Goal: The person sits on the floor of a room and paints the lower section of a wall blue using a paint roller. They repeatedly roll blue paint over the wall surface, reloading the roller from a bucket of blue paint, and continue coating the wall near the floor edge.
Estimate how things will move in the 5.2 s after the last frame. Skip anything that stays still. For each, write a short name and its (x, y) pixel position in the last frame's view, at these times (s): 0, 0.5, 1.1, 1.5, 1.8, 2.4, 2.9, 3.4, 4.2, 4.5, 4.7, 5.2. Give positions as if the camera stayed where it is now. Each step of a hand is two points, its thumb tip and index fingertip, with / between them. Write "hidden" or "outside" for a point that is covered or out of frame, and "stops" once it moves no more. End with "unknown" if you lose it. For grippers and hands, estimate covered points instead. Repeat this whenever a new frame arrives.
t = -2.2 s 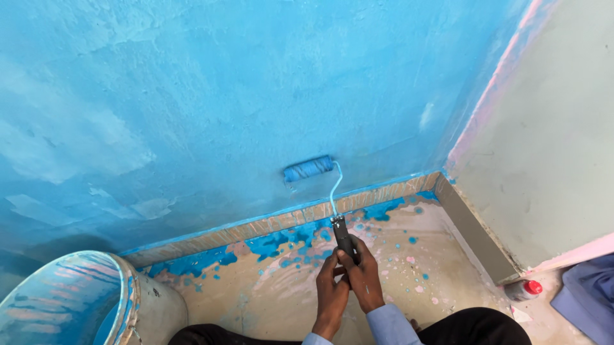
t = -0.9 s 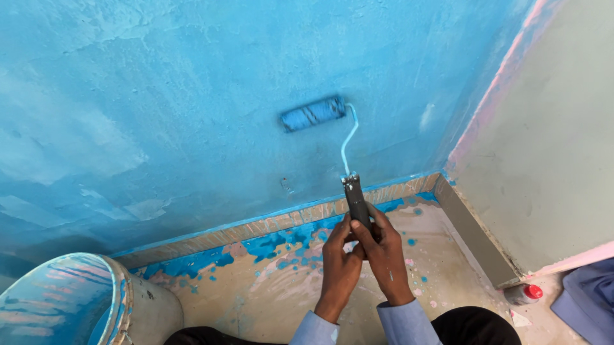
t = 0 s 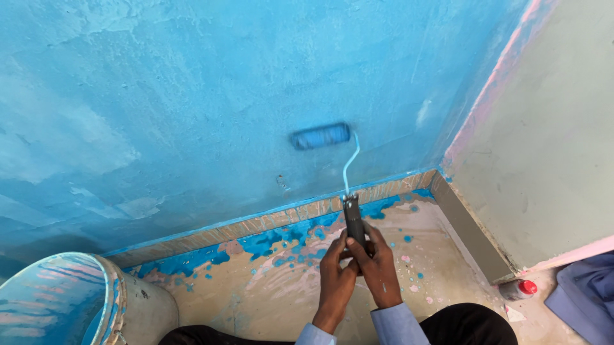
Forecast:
small blue paint roller with black handle: (346, 181) (347, 186) (342, 190) (342, 192) (340, 189) (337, 184) (310, 183) (304, 123) (282, 128) (290, 164) (296, 194) (273, 129)
left hand: (358, 258)/(351, 226) (361, 265)/(355, 235) (361, 265)/(353, 238) (359, 266)/(354, 238) (357, 263)/(350, 236) (322, 252)/(294, 218) (318, 255)/(321, 240) (326, 222)/(318, 189) (302, 222)/(294, 193) (303, 245)/(297, 218) (306, 260)/(302, 237) (286, 227)/(274, 195)
right hand: (350, 241)/(357, 221) (354, 247)/(361, 229) (349, 247)/(358, 229) (348, 248)/(356, 228) (345, 245)/(352, 227) (341, 240)/(349, 218) (315, 243)/(322, 221) (308, 197)/(319, 171) (283, 202)/(292, 176) (285, 229)/(294, 204) (290, 250)/(296, 227) (270, 207)/(281, 175)

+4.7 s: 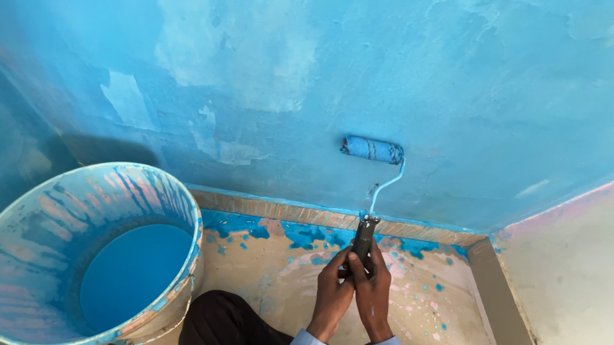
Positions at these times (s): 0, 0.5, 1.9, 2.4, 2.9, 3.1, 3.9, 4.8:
small blue paint roller with black handle: (372, 205) (418, 142) (345, 168) (323, 172) (322, 109) (308, 144) (295, 146) (276, 191)
left hand: (357, 271)/(357, 247) (381, 237)/(381, 201) (327, 259)/(323, 228) (306, 263)/(305, 233) (302, 223)/(301, 193) (293, 241)/(295, 214) (275, 243)/(277, 219) (261, 265)/(265, 251)
right hand: (352, 256)/(359, 236) (381, 212)/(397, 186) (319, 228)/(331, 206) (300, 233)/(316, 207) (296, 188)/(319, 156) (286, 211)/(306, 185) (268, 214)/(284, 187) (257, 247)/(270, 226)

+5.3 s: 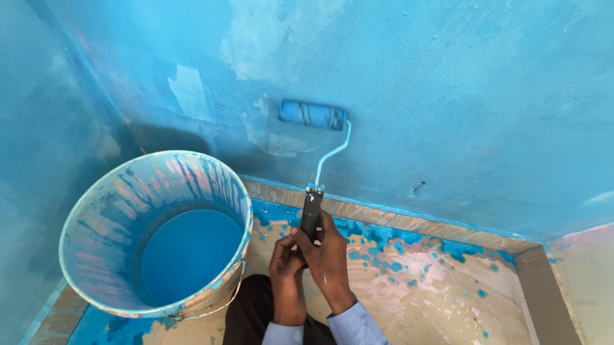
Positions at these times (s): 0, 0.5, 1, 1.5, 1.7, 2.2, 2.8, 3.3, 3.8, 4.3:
small blue paint roller with black handle: (318, 175) (319, 194) (339, 206) (280, 182) (318, 197) (314, 199) (353, 210) (317, 203) (411, 248) (407, 228)
left hand: (299, 256)/(300, 239) (310, 265)/(316, 254) (353, 269)/(355, 264) (323, 238)/(324, 224) (357, 256)/(360, 242) (355, 266)/(354, 237) (387, 281)/(389, 260) (348, 269)/(356, 248) (400, 323)/(405, 301) (381, 311)/(387, 281)
right hand: (296, 232)/(307, 214) (305, 247)/(320, 231) (345, 255)/(361, 234) (314, 228)/(318, 199) (351, 244)/(354, 216) (349, 242)/(348, 216) (383, 256)/(389, 231) (352, 247)/(354, 220) (400, 295)/(411, 284) (395, 276)/(404, 263)

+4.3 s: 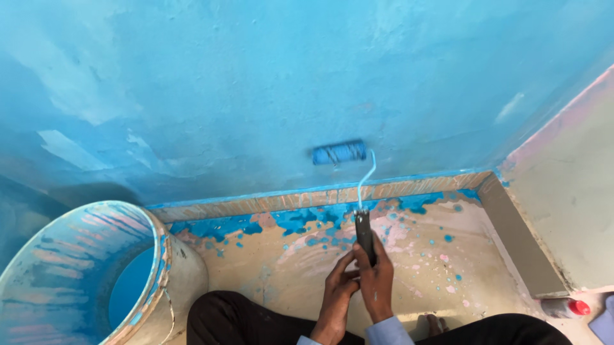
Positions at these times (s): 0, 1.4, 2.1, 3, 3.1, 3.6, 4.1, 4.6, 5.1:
small blue paint roller with black handle: (360, 197) (365, 201) (444, 12) outside (471, 16) (418, 148) (411, 163) (398, 186) (480, 166)
left hand: (355, 285)/(357, 254) (368, 276)/(368, 244) (413, 182)/(412, 135) (458, 163)/(457, 108) (451, 179)/(451, 137) (403, 219)/(413, 213) (391, 227)/(402, 223) (372, 255)/(373, 243) (438, 237)/(436, 216)
right hand: (357, 249)/(367, 232) (361, 246)/(371, 234) (427, 109)/(440, 83) (471, 83)/(501, 41) (465, 112)/(497, 72) (423, 204)/(440, 184) (414, 215)/(430, 196) (393, 234)/(385, 223) (464, 200)/(439, 199)

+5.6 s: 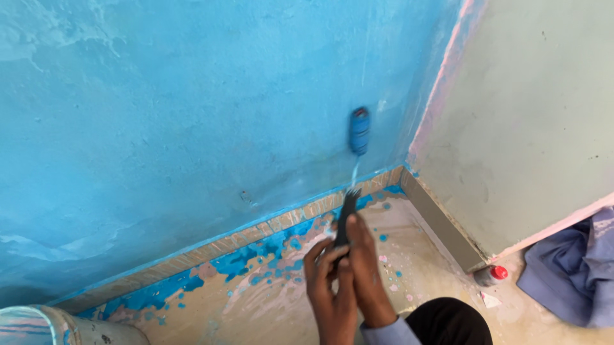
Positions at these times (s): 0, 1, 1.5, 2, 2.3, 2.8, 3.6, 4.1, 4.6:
small blue paint roller with black handle: (354, 179) (399, 152) (366, 184) (415, 107) (422, 84) (406, 73) (382, 15) (351, 18) outside
left hand: (347, 262)/(347, 251) (393, 234)/(392, 223) (368, 274)/(363, 248) (418, 227)/(410, 179) (430, 214)/(428, 163) (423, 209)/(421, 157) (399, 181)/(403, 122) (370, 184)/(375, 128) (355, 166)/(358, 87)
right hand: (356, 221)/(339, 229) (402, 190)/(382, 198) (365, 229)/(368, 214) (410, 166)/(423, 144) (425, 147)/(439, 122) (413, 132)/(430, 104) (388, 93)/(405, 58) (362, 104)/(376, 68) (348, 54)/(364, 12)

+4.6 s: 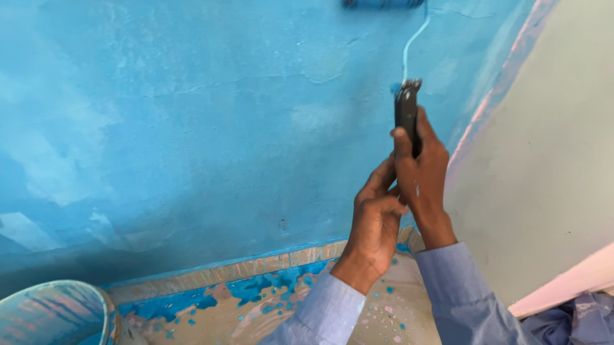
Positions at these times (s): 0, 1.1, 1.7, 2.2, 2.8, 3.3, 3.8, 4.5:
small blue paint roller with black handle: (405, 65) (345, 187) (200, 230) (125, 201) (138, 218) (166, 246) (107, 205) (40, 126)
left hand: (400, 211)/(403, 157) (352, 294)/(348, 249) (229, 338)/(232, 290) (142, 325)/(165, 284) (152, 341)/(164, 312) (184, 338)/(196, 310) (146, 344)/(160, 304) (77, 281)/(118, 238)
right hand: (399, 135)/(412, 111) (343, 238)/(352, 215) (220, 284)/(227, 250) (148, 259)/(158, 222) (130, 280)/(153, 238) (160, 293)/(177, 255) (101, 268)/(126, 227) (61, 200)/(94, 154)

